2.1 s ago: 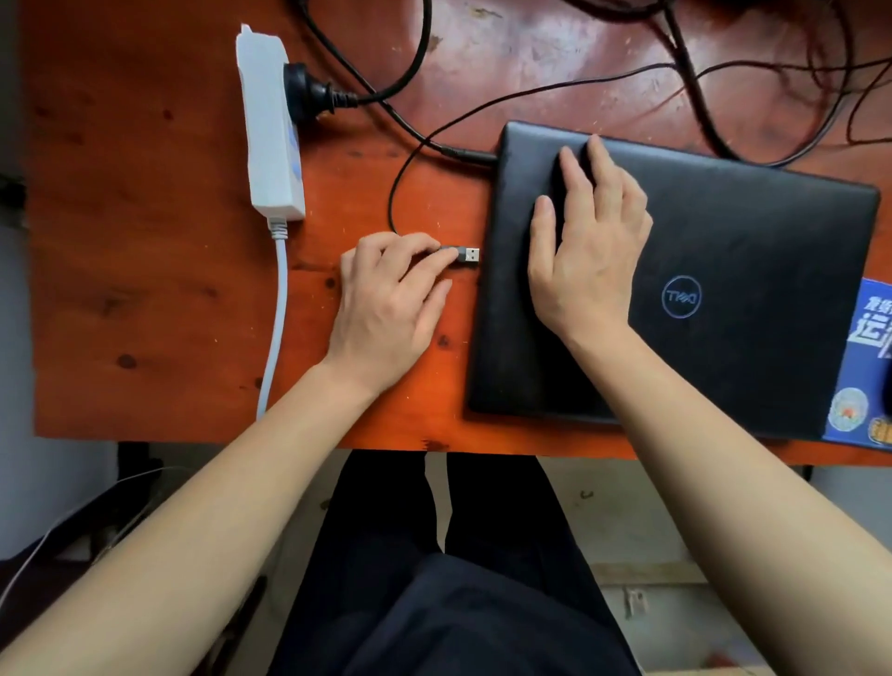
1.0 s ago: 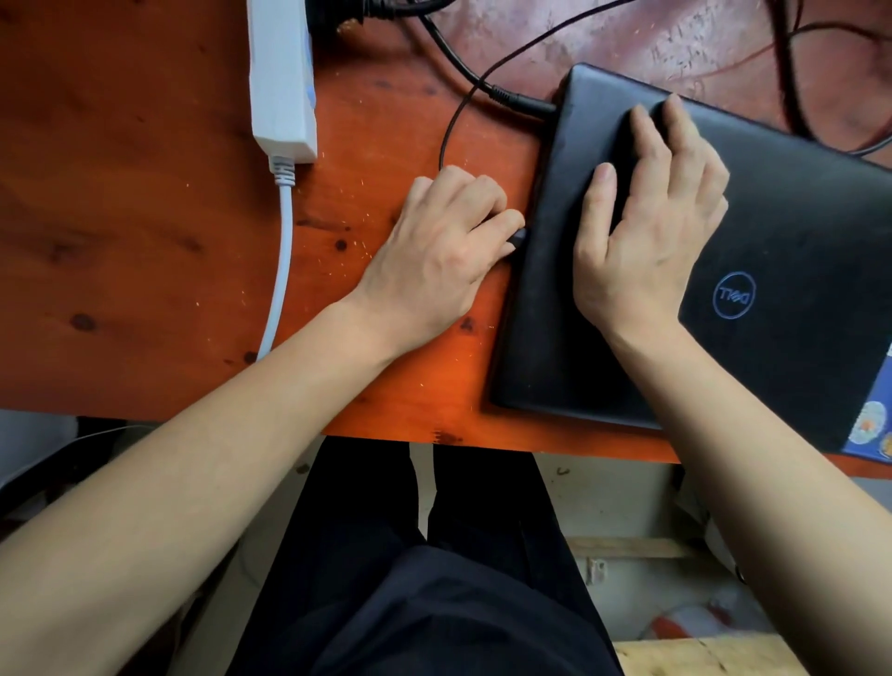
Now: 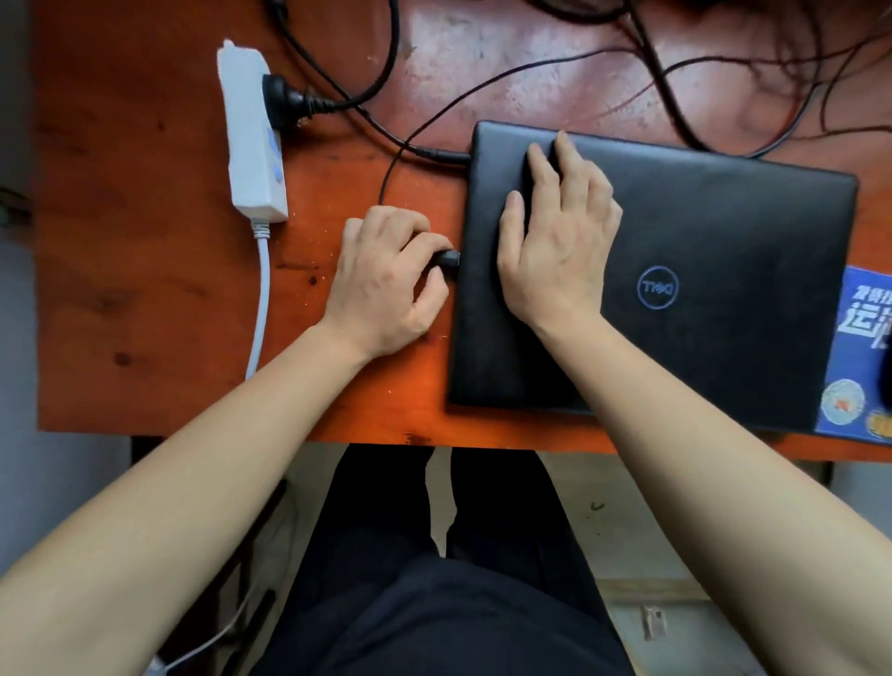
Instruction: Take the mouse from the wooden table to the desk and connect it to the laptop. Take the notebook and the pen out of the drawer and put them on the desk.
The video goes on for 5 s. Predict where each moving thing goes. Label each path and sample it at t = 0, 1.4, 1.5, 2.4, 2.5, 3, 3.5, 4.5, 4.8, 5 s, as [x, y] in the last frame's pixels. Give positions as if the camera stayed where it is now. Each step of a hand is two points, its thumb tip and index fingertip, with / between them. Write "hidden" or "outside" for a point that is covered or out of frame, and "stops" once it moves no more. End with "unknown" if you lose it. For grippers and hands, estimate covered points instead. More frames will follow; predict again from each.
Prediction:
black USB plug of the mouse cable: [446, 259] [589, 558] [589, 558] hidden hidden hidden hidden hidden hidden hidden

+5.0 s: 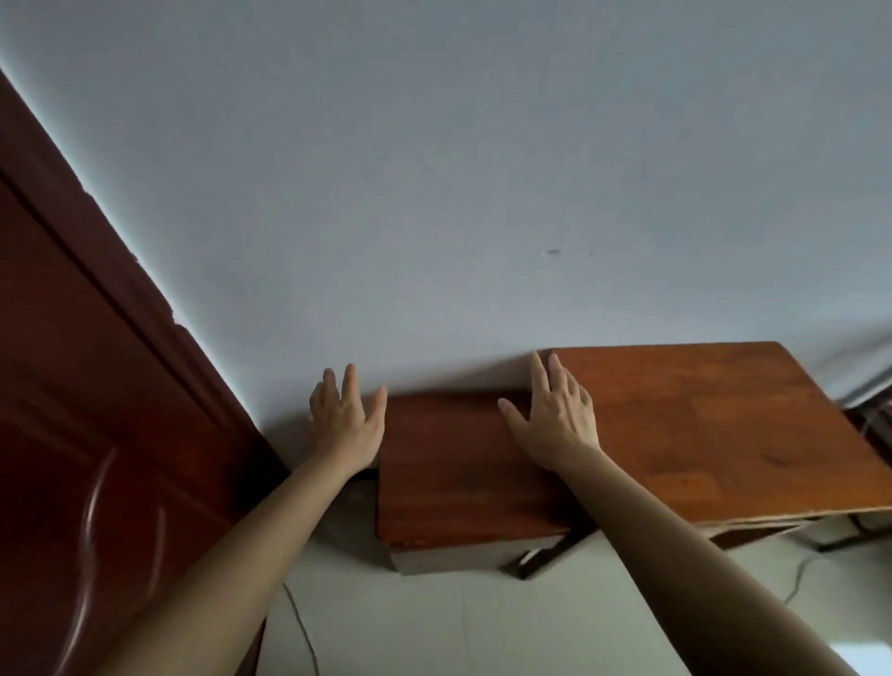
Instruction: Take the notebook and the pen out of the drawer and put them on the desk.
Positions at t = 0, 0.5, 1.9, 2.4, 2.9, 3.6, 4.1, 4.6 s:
gray ring-bound notebook: hidden hidden [471, 559] [471, 559] [471, 560] [495, 602] [475, 604] [473, 539]
left hand: [379, 389]/[348, 366] [423, 533]/[389, 526] [420, 581]/[386, 586] [427, 592]/[390, 597] [428, 588]/[404, 593] [403, 594]/[396, 597] unknown
right hand: [503, 398]/[540, 350] [508, 537]/[535, 500] [539, 574]/[566, 582] [539, 590]/[565, 593] [508, 547]/[517, 560] [554, 583]/[549, 606] [540, 585]/[529, 602] [537, 544]/[518, 547]

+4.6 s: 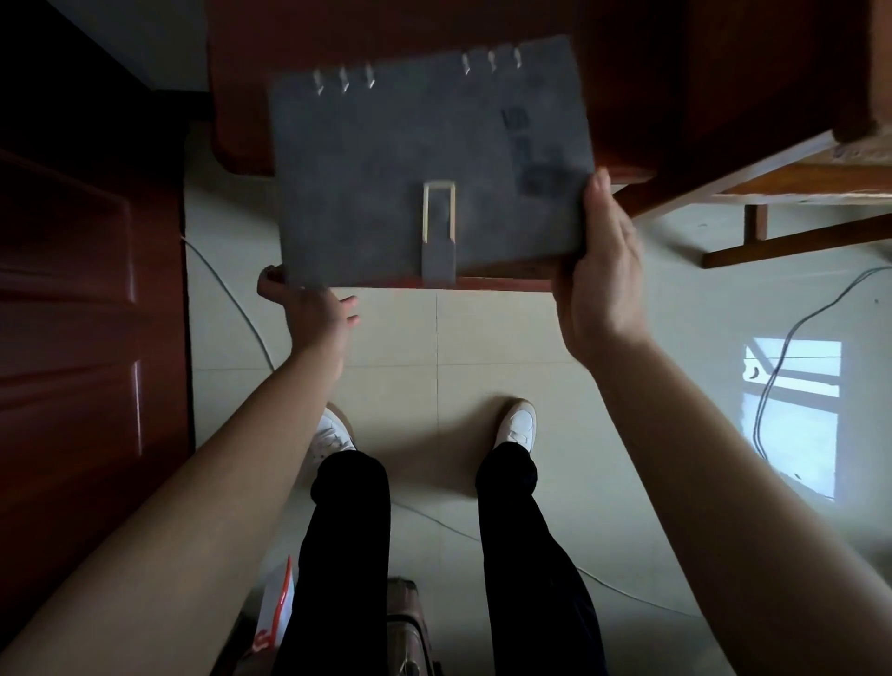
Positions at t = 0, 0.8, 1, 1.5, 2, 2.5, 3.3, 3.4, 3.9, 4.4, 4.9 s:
wooden drawer: [443, 251] [436, 239] [434, 241] [439, 242] [445, 230] [429, 184] [413, 194] [413, 194] hidden hidden hidden
gray ring-bound notebook: [433, 167] [474, 71] [474, 71] [474, 71] [474, 71] [474, 71] [483, 106] [491, 115] [521, 47] outside hidden
pen with black grip: hidden hidden hidden [505, 241] [586, 235] [613, 125] [626, 199] [634, 196] outside hidden hidden
left hand: [315, 284]/[308, 280] [301, 262]/[291, 269] [302, 263]/[290, 268] [306, 263]/[282, 266] [279, 247]/[301, 260] [267, 128]/[301, 162] [312, 161]/[288, 184] [304, 183]/[251, 173] outside unknown
right hand: [589, 176]/[538, 180] [525, 236]/[547, 199] [547, 206]/[550, 190] [541, 289]/[543, 277] [543, 261]/[523, 261] [564, 164]/[540, 167] [546, 231]/[573, 247] [560, 240]/[584, 259] [776, 68]/outside unknown

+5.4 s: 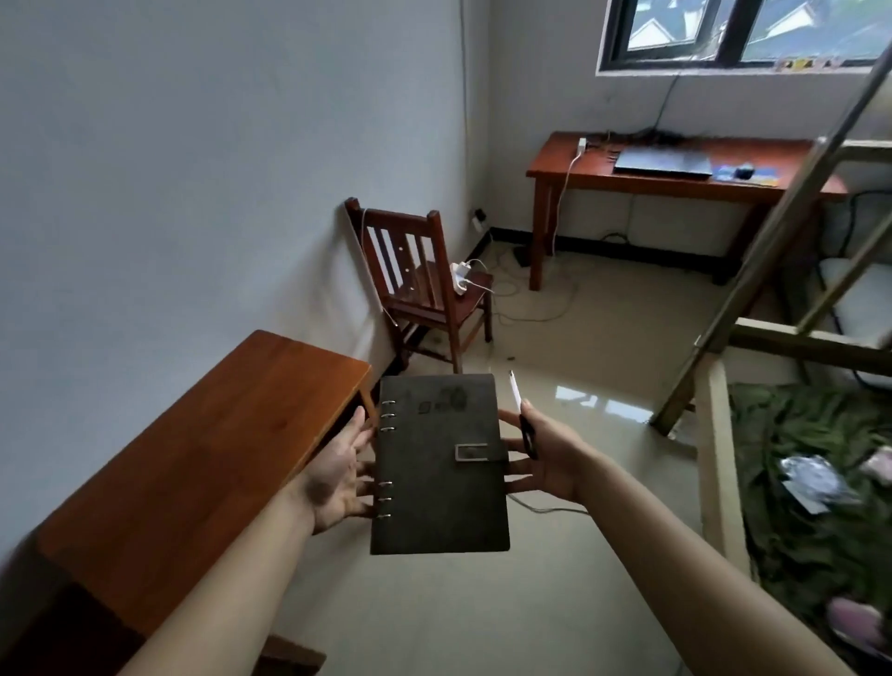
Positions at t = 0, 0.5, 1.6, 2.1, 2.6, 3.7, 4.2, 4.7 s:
gray ring-bound notebook: [440, 463] [539, 343] [674, 156] [711, 127] [772, 116] [786, 156] stops
pen with black grip: [523, 414] [607, 321] [722, 151] [752, 121] [816, 115] [814, 148] [779, 144] [752, 157]
left hand: [364, 408]/[393, 426] [488, 295]/[502, 318] [646, 125]/[651, 142] [691, 104]/[697, 122] [760, 92]/[764, 102] [767, 133]/[756, 154] [731, 145]/[718, 149] [714, 159]/[704, 154]
right hand: [524, 401]/[485, 414] [611, 313]/[579, 319] [725, 144]/[705, 153] [757, 114]/[734, 123] [820, 107]/[798, 119] [814, 144]/[803, 155] [777, 145]/[776, 151] [750, 157]/[757, 160]

